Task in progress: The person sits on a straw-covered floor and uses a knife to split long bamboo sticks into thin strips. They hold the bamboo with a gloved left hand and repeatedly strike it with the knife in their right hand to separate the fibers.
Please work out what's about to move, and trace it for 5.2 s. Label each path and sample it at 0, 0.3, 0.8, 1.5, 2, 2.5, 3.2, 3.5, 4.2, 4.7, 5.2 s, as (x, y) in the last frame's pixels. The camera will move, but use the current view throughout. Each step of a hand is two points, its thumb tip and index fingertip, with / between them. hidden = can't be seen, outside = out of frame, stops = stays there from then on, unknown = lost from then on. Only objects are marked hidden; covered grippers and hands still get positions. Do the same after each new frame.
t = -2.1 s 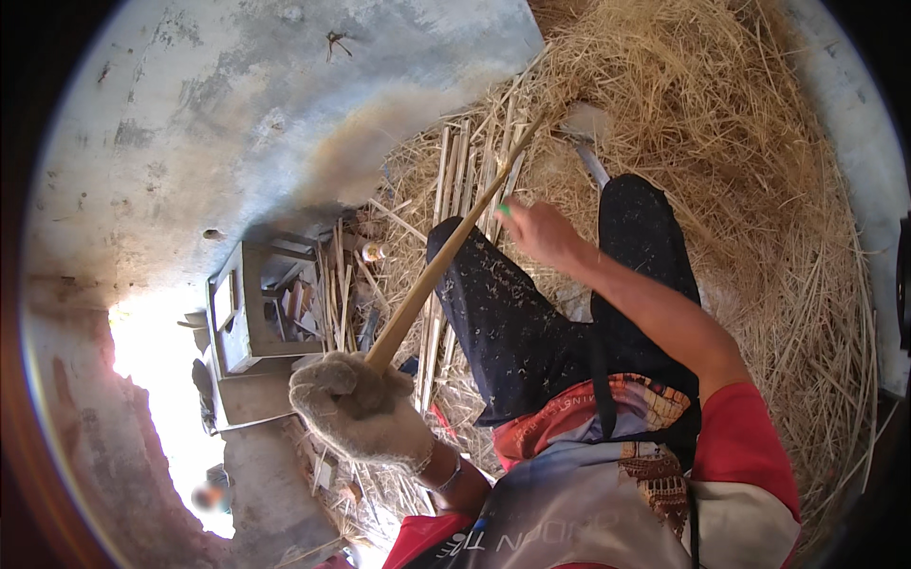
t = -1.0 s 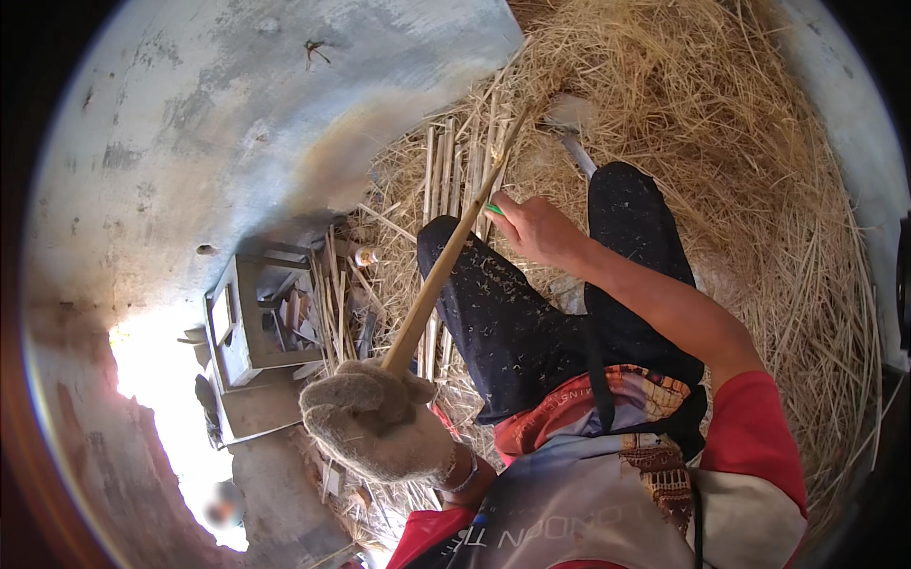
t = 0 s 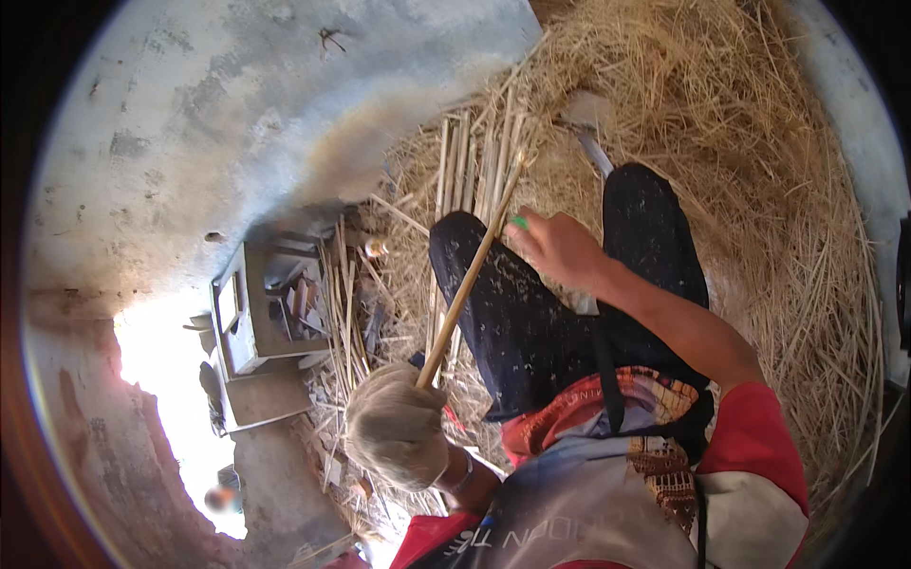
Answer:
long bamboo strip: (480, 259) (493, 253) (488, 259) (466, 249) (466, 246) (479, 238) (477, 243) (472, 259) (458, 245) stops
green-handled knife: (512, 219) (537, 217) (520, 237) (508, 224) (487, 252) (535, 184) (533, 180) (514, 215) (507, 204) (520, 184) (490, 200)
left hand: (412, 435)/(428, 408) (482, 462)/(474, 434) (471, 464)/(472, 439) (329, 428)/(382, 396) (300, 425)/(359, 396) (311, 414)/(369, 392) (316, 432)/(383, 404) (367, 433)/(411, 419) (314, 435)/(366, 393) (299, 410)/(339, 383) (308, 417)/(364, 395)
right hand: (513, 228)/(521, 221) (529, 232)/(541, 226) (521, 239)/(529, 234) (506, 232)/(512, 226) (494, 250)/(495, 228) (530, 200)/(537, 198) (533, 202)/(537, 197) (519, 223)/(526, 212) (511, 216)/(514, 212) (518, 192)/(526, 187) (498, 207)/(502, 192)

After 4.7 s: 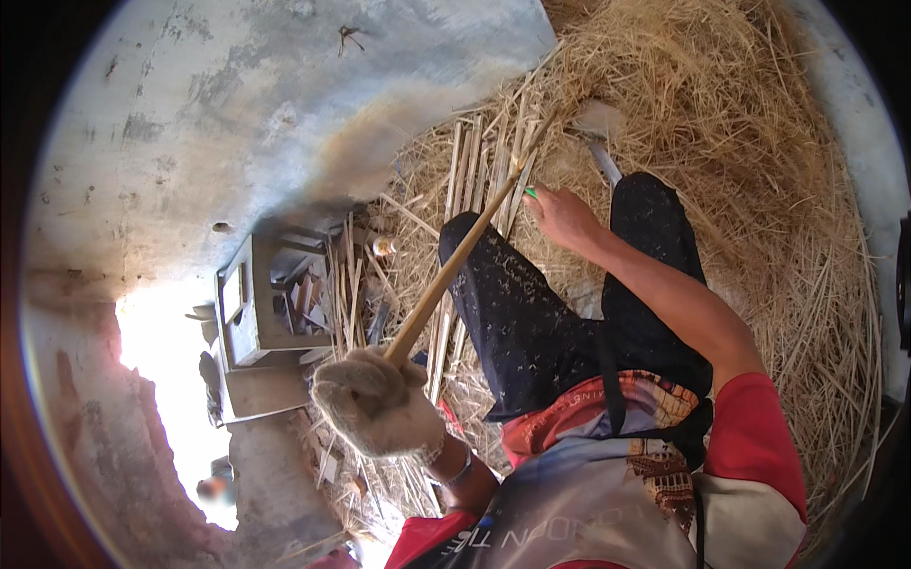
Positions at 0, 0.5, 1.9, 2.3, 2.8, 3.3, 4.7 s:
long bamboo strip: (470, 242) (476, 243) (470, 239) (460, 240) (467, 261) (484, 257) (481, 266)
green-handled knife: (528, 191) (499, 205) (526, 201) (526, 187) (497, 254) (514, 245) (538, 263)
left hand: (306, 401)/(347, 375) (315, 407)/(372, 388) (314, 417)/(371, 386) (308, 400)/(358, 373) (362, 425)/(408, 400) (432, 430)/(441, 407) (416, 510)/(425, 424)
right hand: (526, 199)/(534, 194) (506, 212)/(511, 198) (520, 205)/(524, 196) (520, 194)/(527, 189) (501, 260)/(511, 258) (507, 259)/(517, 253) (533, 286)/(542, 273)

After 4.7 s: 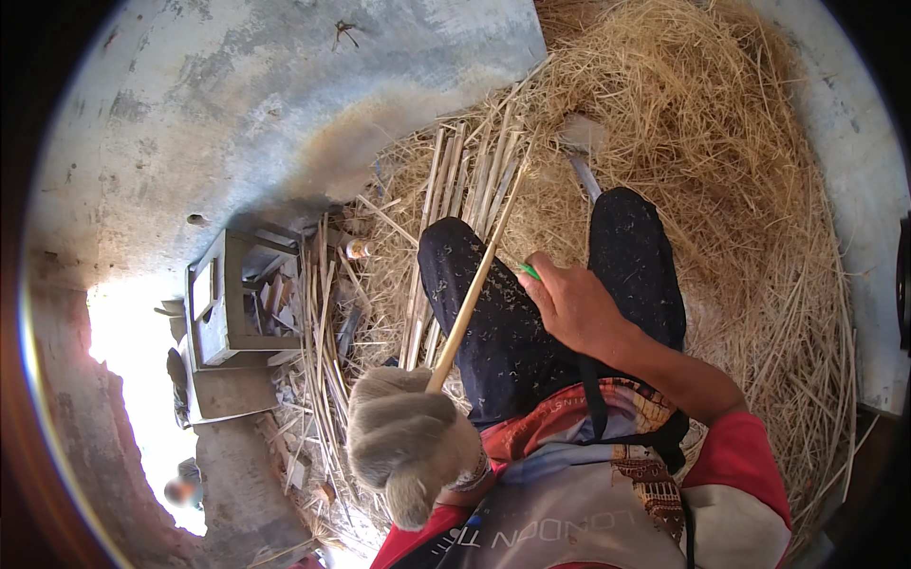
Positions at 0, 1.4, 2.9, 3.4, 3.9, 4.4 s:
long bamboo strip: (485, 265) (503, 266) (433, 336) (463, 324) (474, 316) (447, 316)
green-handled knife: (525, 267) (522, 257) (457, 357) (489, 274) (501, 261) (451, 295)
left hand: (420, 517)/(421, 427) (482, 473)/(477, 440) (264, 545)/(313, 537) (284, 568)/(333, 552) (285, 568)/(322, 530) (252, 544)/(293, 521)
right hand: (520, 290)/(529, 278) (508, 279)/(518, 275) (467, 357)/(477, 338) (487, 301)/(501, 290) (493, 284)/(506, 276) (463, 304)/(470, 281)

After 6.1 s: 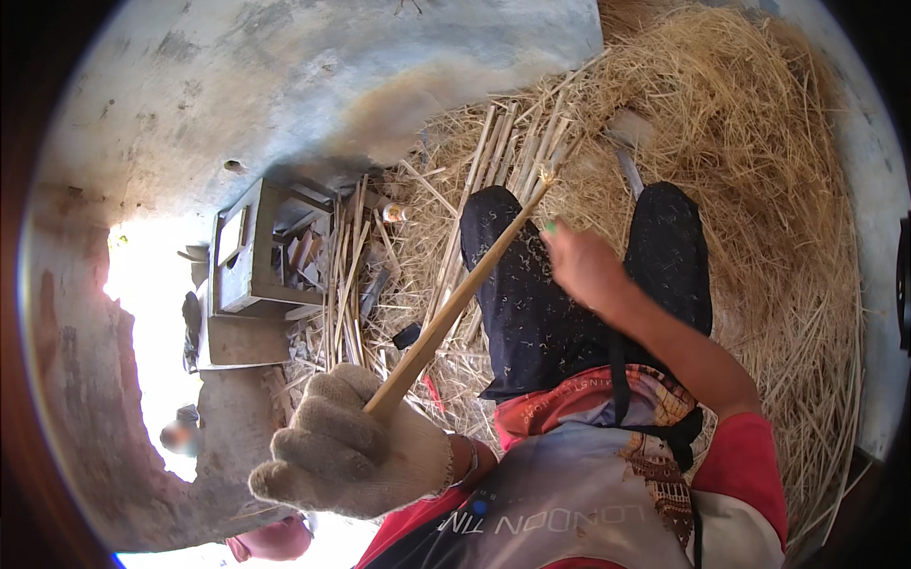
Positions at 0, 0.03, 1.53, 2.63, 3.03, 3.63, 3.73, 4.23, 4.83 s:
long bamboo strip: (481, 272) (478, 271) (462, 301) (449, 283) (444, 283) (457, 279) (457, 283) (457, 275) (464, 272)
green-handled knife: (548, 225) (556, 217) (540, 224) (482, 292) (469, 306) (515, 248) (486, 281) (513, 235) (509, 243)
left hand: (264, 469)/(331, 478) (262, 465)/(327, 476) (301, 464)/(345, 476) (246, 421)/(302, 441) (245, 425)/(306, 436) (253, 434)/(314, 447) (258, 436)/(313, 446) (245, 428)/(303, 448) (254, 427)/(314, 445)
right hand: (539, 251)/(554, 252) (548, 239)/(562, 241) (536, 241)/(548, 238) (482, 305)/(495, 297) (470, 316)/(485, 307) (511, 261)/(526, 259) (496, 283)/(513, 275) (512, 252)/(519, 238) (513, 260)/(523, 250)

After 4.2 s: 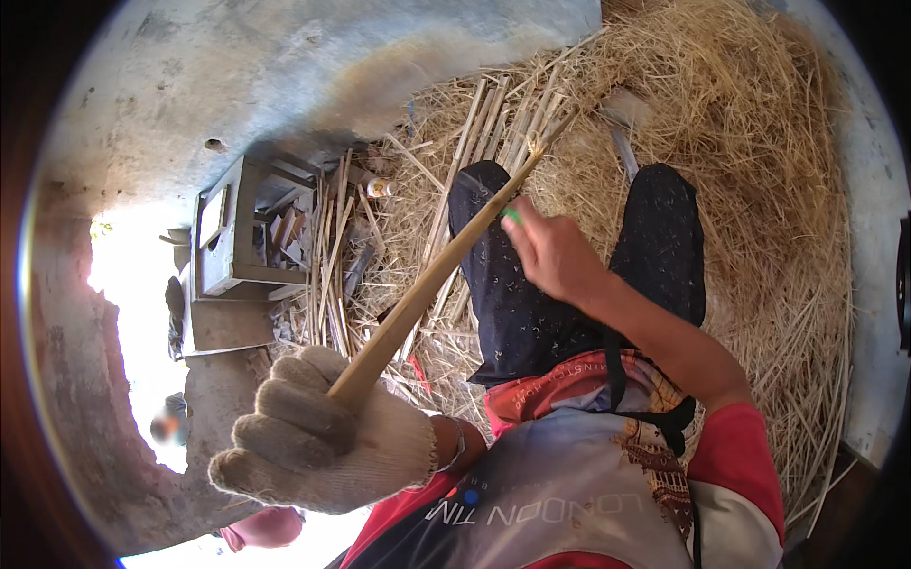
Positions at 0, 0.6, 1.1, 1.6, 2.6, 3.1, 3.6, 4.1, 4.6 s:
long bamboo strip: (451, 256) (459, 252) (471, 248) (475, 254) (477, 252) (461, 252) (479, 250) (490, 257) (471, 239)
green-handled knife: (507, 211) (503, 219) (474, 283) (518, 214) (499, 225) (479, 259) (532, 198) (530, 211) (490, 228)
left hand: (219, 441)/(284, 460) (228, 439)/(295, 456) (233, 466)/(308, 470) (277, 491)/(346, 462) (261, 481)/(333, 459) (240, 468)/(314, 462) (265, 491)/(338, 469) (253, 486)/(315, 456) (236, 484)/(303, 466)
right hand: (506, 229)/(513, 214) (507, 237)/(517, 227) (482, 301)/(492, 279) (520, 232)/(533, 224) (506, 237)/(517, 229) (492, 261)/(502, 246) (531, 211)/(542, 205) (531, 229)/(546, 227) (499, 232)/(509, 221)

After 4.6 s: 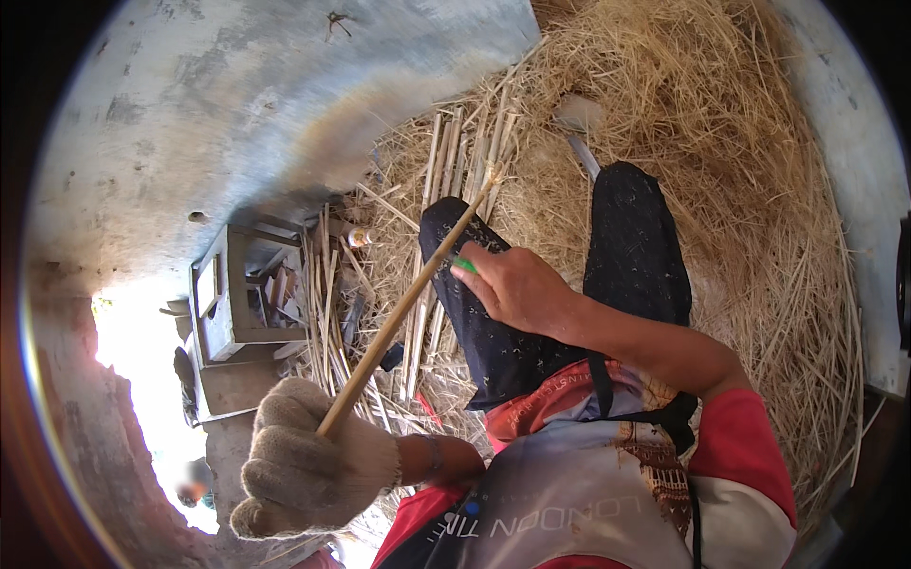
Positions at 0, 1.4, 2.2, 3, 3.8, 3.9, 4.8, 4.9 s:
green-handled knife: (457, 262) (484, 225) (471, 234) (445, 281) (454, 253) (499, 208) (482, 233) (501, 211)
left hand: (247, 510)/(302, 492) (240, 478)/(302, 478) (239, 477)/(301, 475) (248, 478)/(302, 483) (246, 460)/(281, 467) (250, 467)/(290, 472) (269, 492)/(322, 500) (268, 488)/(322, 495)
right hand: (465, 264)/(475, 251) (480, 245)/(493, 239) (475, 247)/(486, 237) (455, 297)/(469, 281) (467, 256)/(482, 247) (500, 222)/(513, 216) (488, 245)/(498, 238) (500, 225)/(512, 221)

